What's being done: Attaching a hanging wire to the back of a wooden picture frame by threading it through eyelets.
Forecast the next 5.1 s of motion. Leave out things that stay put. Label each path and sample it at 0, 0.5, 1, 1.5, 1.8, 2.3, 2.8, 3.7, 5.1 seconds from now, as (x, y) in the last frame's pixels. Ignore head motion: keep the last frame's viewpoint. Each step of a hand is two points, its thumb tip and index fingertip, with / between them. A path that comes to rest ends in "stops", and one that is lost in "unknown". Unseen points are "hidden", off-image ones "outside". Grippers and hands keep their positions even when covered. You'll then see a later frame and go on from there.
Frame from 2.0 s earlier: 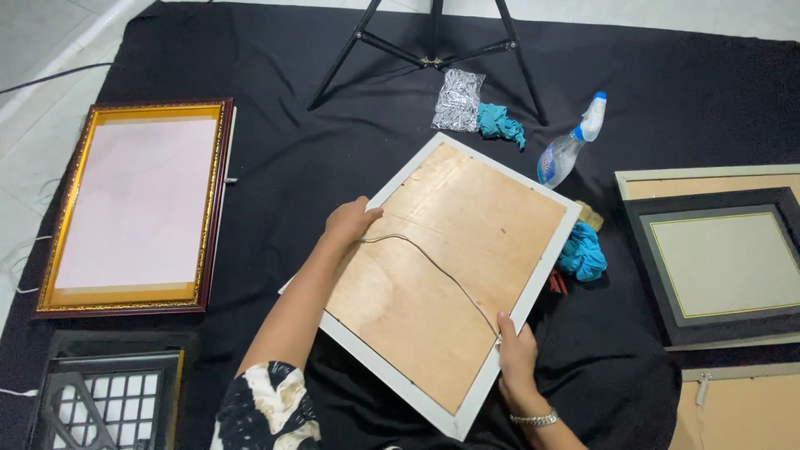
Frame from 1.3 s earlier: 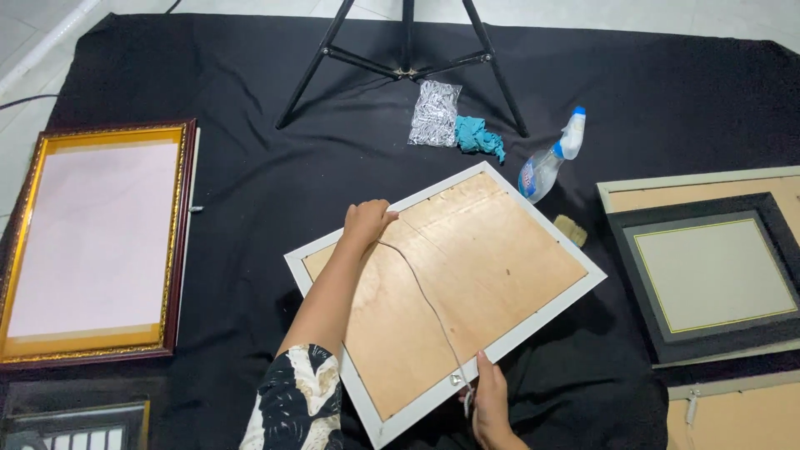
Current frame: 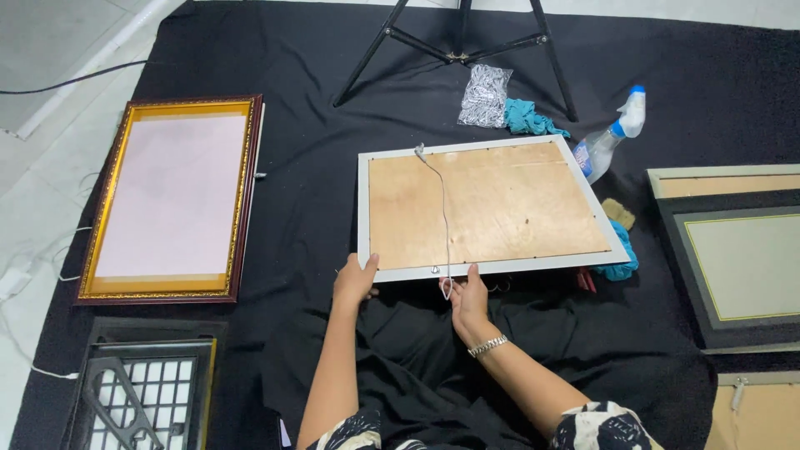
white picture frame with plywood back: (482, 206) (469, 208) (469, 209) (459, 205) (455, 207) (449, 210) (456, 210) stops
hanging wire: (446, 225) (436, 229) (434, 229) (453, 232) (453, 232) (453, 232) (453, 232) (435, 236) (368, 244)
left hand: (376, 258)/(362, 261) (362, 254)/(349, 258) (363, 252)/(351, 257) (350, 244)/(340, 251) (344, 247)/(334, 255) (342, 259)/(333, 258) (351, 264)/(340, 260) (414, 296)/(410, 267) (345, 244)/(351, 238)
right hand: (477, 264)/(464, 269) (452, 271)/(436, 291) (447, 291)/(444, 290) (534, 287)/(522, 289) (591, 286)/(597, 280) (576, 277)/(594, 261) (556, 279)/(556, 255) (466, 260)/(464, 261) (526, 293)/(524, 294)

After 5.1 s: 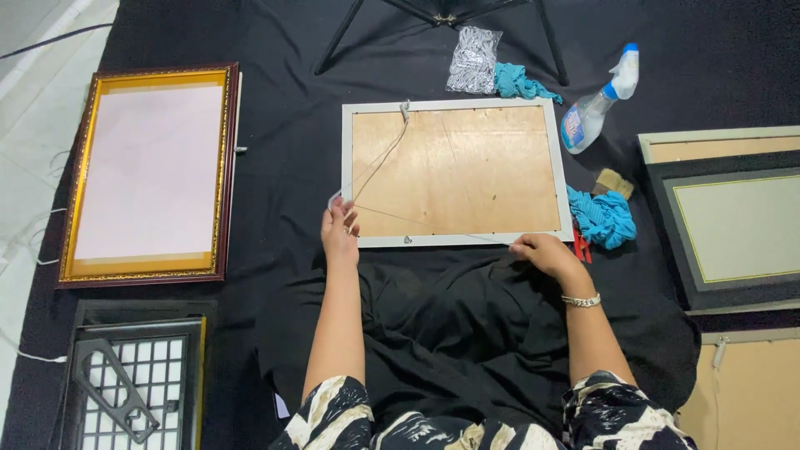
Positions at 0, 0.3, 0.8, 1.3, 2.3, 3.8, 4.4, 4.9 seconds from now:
hanging wire: (356, 204) (354, 202) (346, 191) stops
left hand: (333, 205)/(340, 199) (367, 214)/(357, 198) (392, 216)/(394, 214) (388, 225)/(384, 226) (386, 230)/(386, 228) (396, 232)/(394, 229) stops
right hand: (515, 249)/(513, 251) (465, 238)/(462, 235) (400, 217)/(392, 211) (405, 241)/(411, 230) (404, 241)/(407, 235) (407, 240)/(403, 232) (404, 241)/(402, 231) (402, 240)/(405, 237)

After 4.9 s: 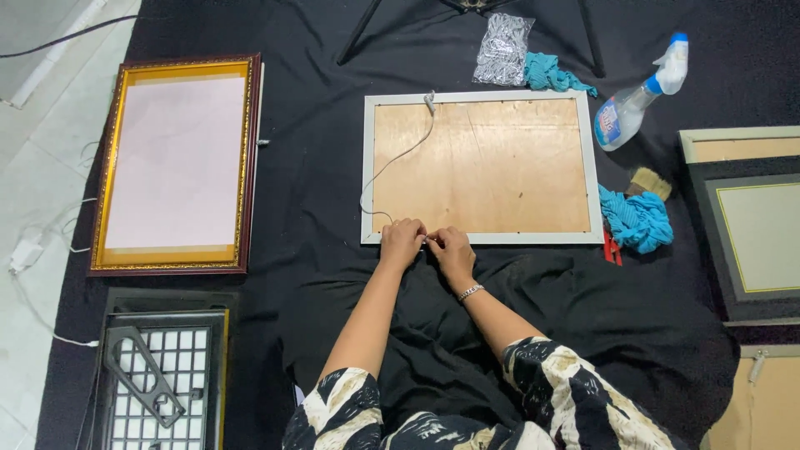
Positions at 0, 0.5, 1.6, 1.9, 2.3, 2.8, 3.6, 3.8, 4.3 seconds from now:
hanging wire: (366, 186) (367, 187) (416, 231) (414, 233) (425, 232) (424, 234) (422, 227) (422, 223) (424, 219)
left hand: (424, 238)/(422, 233) (419, 240)/(417, 228) (408, 244)/(412, 226) (406, 238)/(408, 226) (409, 243)/(408, 229) (417, 239)/(416, 221) (421, 227)/(421, 218) stops
right hand: (427, 242)/(431, 240) (451, 229)/(451, 230) (454, 239)/(450, 228) (442, 244)/(447, 245) (449, 247)/(456, 247) (431, 272)/(428, 265) (436, 231)/(439, 229) (429, 222)/(434, 220) (424, 215)/(427, 211)

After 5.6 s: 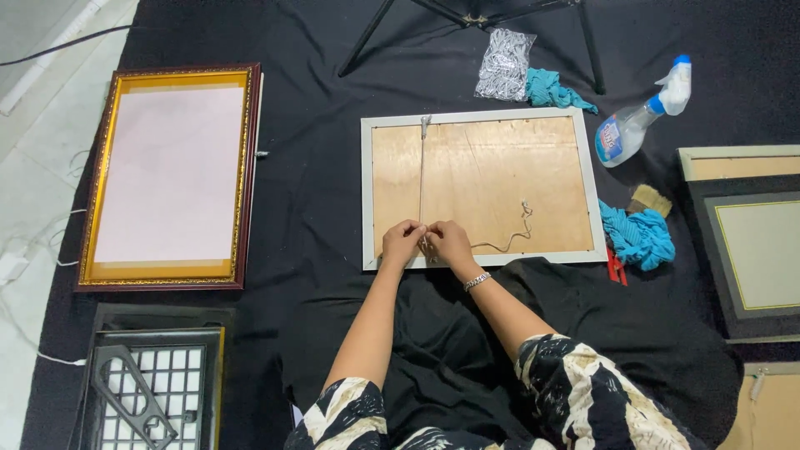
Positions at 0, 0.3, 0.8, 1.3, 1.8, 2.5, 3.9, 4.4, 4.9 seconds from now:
right hand: (428, 236)/(428, 232) (428, 229)/(431, 230) (431, 227)/(434, 226) (426, 238)/(426, 236) (418, 243)/(427, 243) (426, 245)/(427, 253) (429, 243)/(430, 232) (426, 230)/(428, 230) (429, 231)/(435, 231)

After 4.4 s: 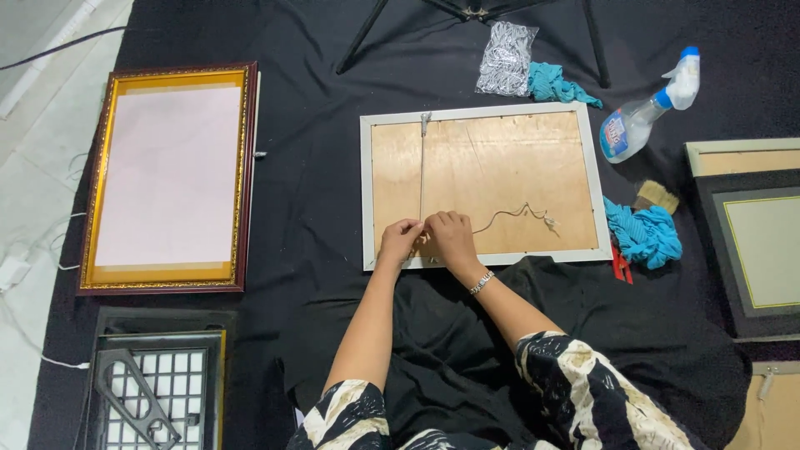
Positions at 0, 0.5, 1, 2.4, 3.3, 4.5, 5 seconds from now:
right hand: (426, 230)/(427, 230) (429, 230)/(435, 230) (429, 234)/(428, 238) (431, 246)/(429, 246) (429, 239)/(428, 235) (422, 249)/(425, 246) (423, 246)/(435, 243)

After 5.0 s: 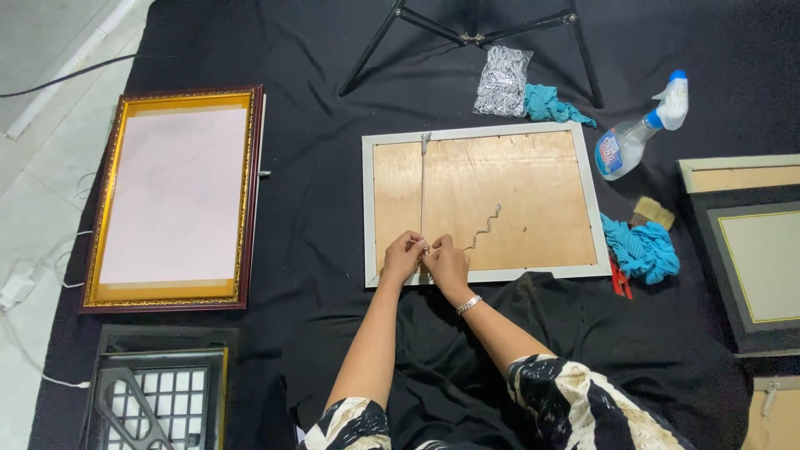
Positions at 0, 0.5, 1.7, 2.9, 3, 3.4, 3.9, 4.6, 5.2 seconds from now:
right hand: (424, 255)/(436, 252) (420, 266)/(426, 276) (431, 253)/(432, 248) (433, 252)/(439, 245) (432, 248)/(437, 250) (427, 254)/(429, 254) (427, 254)/(434, 258) (433, 253)/(432, 260) (452, 243)/(450, 231)

